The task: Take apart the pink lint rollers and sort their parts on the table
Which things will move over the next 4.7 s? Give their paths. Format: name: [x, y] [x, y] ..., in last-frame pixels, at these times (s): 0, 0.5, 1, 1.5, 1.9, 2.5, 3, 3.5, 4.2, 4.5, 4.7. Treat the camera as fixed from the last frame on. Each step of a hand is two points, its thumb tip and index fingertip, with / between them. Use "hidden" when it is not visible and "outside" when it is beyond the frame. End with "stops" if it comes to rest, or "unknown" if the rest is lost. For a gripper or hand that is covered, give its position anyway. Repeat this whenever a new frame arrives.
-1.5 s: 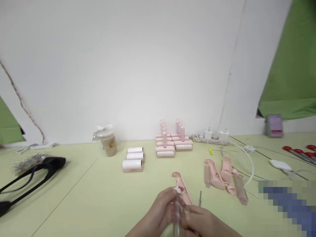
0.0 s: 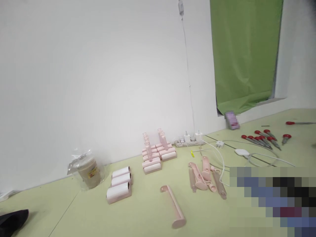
clear-handled screwdriver: hidden hidden [185, 185] [185, 191] [185, 196] [184, 203] [177, 181] [180, 169] [194, 200] [193, 215] [193, 220]
pink roller frame: [174, 206] [174, 206] [174, 206] [174, 203] [182, 180] [186, 178] stops
clear roller handle tube: hidden hidden [147, 218] [161, 202] [170, 175] [179, 176] stops
white lint roll: [153, 168] [153, 168] [153, 168] [153, 168] [153, 168] [155, 166] [160, 199] [154, 179] [158, 234] outside outside
translucent pink roller cover: [153, 171] [153, 171] [153, 171] [153, 171] [153, 171] [155, 169] [161, 204] [159, 199] [155, 199] stops
pink roller frame: [152, 163] [152, 163] [152, 163] [152, 163] [152, 163] [153, 161] [158, 192] [153, 173] [166, 231] outside outside
clear roller handle tube: [149, 152] [149, 152] [149, 152] [149, 152] [149, 152] [149, 151] [155, 179] [172, 163] outside outside outside
pink handle cap with loop: hidden hidden hidden hidden hidden hidden [152, 167] [185, 154] [198, 201] [204, 224] outside

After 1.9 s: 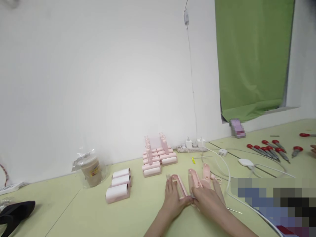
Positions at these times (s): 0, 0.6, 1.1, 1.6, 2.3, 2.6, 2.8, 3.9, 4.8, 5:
clear-handled screwdriver: [183, 204] [182, 211] [176, 188] [177, 175] [189, 208] [187, 223] [188, 228] outside [184, 232] [185, 234]
clear roller handle tube: [169, 181] [178, 183] stops
white lint roll: [152, 171] [155, 171] [157, 204] [153, 182] outside outside outside outside [148, 217] [148, 218]
translucent pink roller cover: [153, 174] [155, 174] [158, 210] [157, 204] [152, 203] stops
pink roller frame: [151, 166] [153, 166] [156, 197] [151, 177] [160, 236] outside outside outside outside outside
clear roller handle tube: [150, 156] [150, 155] [154, 183] [170, 169] outside outside outside outside outside outside
pink handle cap with loop: hidden hidden [152, 171] [184, 161] [194, 210] [199, 234] outside hidden hidden hidden
left hand: [192, 199]/[177, 182] [153, 174]/[146, 163] [157, 206]/[149, 191] [155, 213]/[140, 190] [165, 226]/[165, 214] [168, 230]/[168, 216] [166, 227]/[166, 217] [168, 233]/[167, 220] [153, 218]/[152, 210] [152, 218]/[152, 209]
right hand: [197, 198]/[192, 195] [184, 206]/[180, 210] [164, 193]/[165, 179] [165, 172]/[166, 169] [183, 198]/[178, 210] [176, 221]/[175, 230] [173, 226]/[177, 232] outside/[166, 231] [170, 227]/[165, 236] [170, 227]/[165, 236]

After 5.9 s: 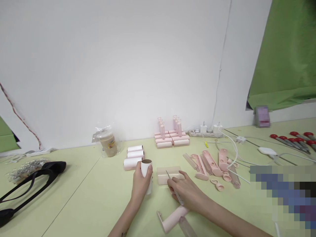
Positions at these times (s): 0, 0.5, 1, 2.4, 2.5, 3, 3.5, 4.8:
clear-handled screwdriver: [175, 190] [174, 165] [184, 140] [184, 133] [192, 127] [206, 124] [211, 178] [214, 178]
white lint roll: [147, 175] [145, 173] [173, 155] [172, 160] [174, 165] [146, 179] [134, 168] [134, 168]
translucent pink roller cover: [169, 175] [165, 177] [173, 175] [173, 175] [177, 173] [149, 185] [135, 173] [135, 173]
pink roller frame: [174, 219] [174, 219] [174, 219] [174, 219] [174, 219] [174, 219] [174, 219] [144, 174]
left hand: [150, 164]/[149, 165] [147, 160]/[147, 161] [178, 157]/[175, 150] [177, 163]/[172, 154] [178, 168]/[174, 161] [147, 183]/[150, 171] [156, 178]/[156, 176] [146, 170]/[144, 167]
right hand: [180, 194]/[172, 191] [167, 165]/[169, 166] [175, 134]/[176, 145] [181, 131]/[180, 131] [189, 126]/[187, 125] [202, 128]/[197, 125] [197, 166]/[198, 180] [202, 174]/[206, 176]

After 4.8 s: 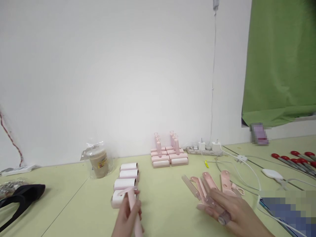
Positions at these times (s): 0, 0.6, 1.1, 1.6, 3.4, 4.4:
clear-handled screwdriver: [220, 213] [211, 214] [204, 227] hidden [221, 192] [237, 186]
pink roller frame: [134, 211] [156, 219] [189, 232] [189, 232] [189, 232] [196, 227]
clear roller handle tube: hidden [185, 226] [170, 229] outside hidden [170, 214]
pink handle cap with loop: hidden [172, 198] [170, 211] hidden [218, 208] [226, 217]
left hand: [139, 201]/[137, 196] [178, 199]/[189, 212] [182, 222]/[180, 226] outside unknown
right hand: [205, 207]/[210, 210] outside outside outside [212, 191]/[215, 197] [223, 176]/[217, 183]

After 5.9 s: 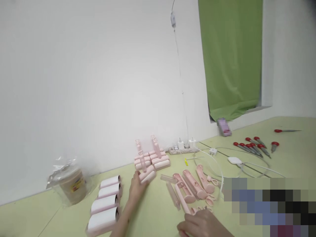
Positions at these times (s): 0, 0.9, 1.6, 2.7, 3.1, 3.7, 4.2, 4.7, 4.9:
clear-handled screwdriver: hidden outside outside outside outside outside outside [166, 185] [163, 173]
white lint roll: [149, 178] [129, 225] outside outside outside outside outside [127, 232] [125, 228]
translucent pink roller cover: [150, 180] hidden [145, 219] stops
pink roller frame with clear handle: [146, 172] [147, 227] outside outside stops
left hand: [145, 181]/[141, 175] [125, 216]/[128, 204] outside [138, 230]/outside [142, 231]/outside [143, 234]/outside [143, 204]/[146, 215] [141, 196]/[142, 212] [141, 195]/[138, 208]
right hand: [184, 225]/[185, 236] outside/[159, 224] outside outside outside outside [154, 220]/[159, 236] [150, 179]/[154, 189] [147, 170]/[154, 176]

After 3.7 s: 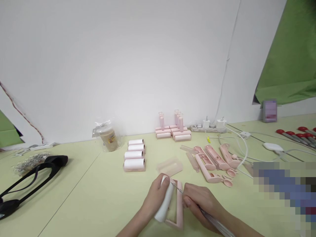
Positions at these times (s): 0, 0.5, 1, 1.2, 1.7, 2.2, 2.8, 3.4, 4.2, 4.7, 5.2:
clear-handled screwdriver: [205, 215] [197, 185] [194, 149] [193, 139] [177, 140] hidden hidden [188, 133] [203, 139] [204, 191] hidden
white lint roll: [134, 164] [134, 164] [134, 164] [134, 164] [134, 164] [134, 164] [134, 164] [134, 164] [134, 164] [134, 164] [137, 145]
white lint roll: [164, 200] [164, 180] [158, 172] [155, 170] [171, 146] [168, 148] [167, 149] [168, 146] [145, 179] [135, 163] [135, 152]
translucent pink roller cover: [170, 167] [170, 167] [170, 167] [170, 167] [170, 167] [170, 167] [170, 167] [170, 167] [152, 184] [139, 169] [137, 157]
left hand: [169, 176]/[172, 184] [169, 159]/[170, 167] [168, 154]/[166, 164] [167, 153]/[162, 161] [180, 148]/[175, 139] [173, 143]/[159, 127] [171, 143]/[164, 132] [176, 147]/[169, 138] [151, 182]/[153, 168] [140, 167]/[140, 156] [139, 156]/[133, 141]
right hand: [185, 196]/[189, 208] [181, 170]/[184, 180] [178, 142]/[181, 151] [178, 134]/[183, 141] [172, 145]/[174, 136] [164, 162]/[163, 155] [166, 163]/[164, 154] [184, 131]/[184, 134] [200, 140]/[205, 146] [207, 194]/[199, 192] unknown

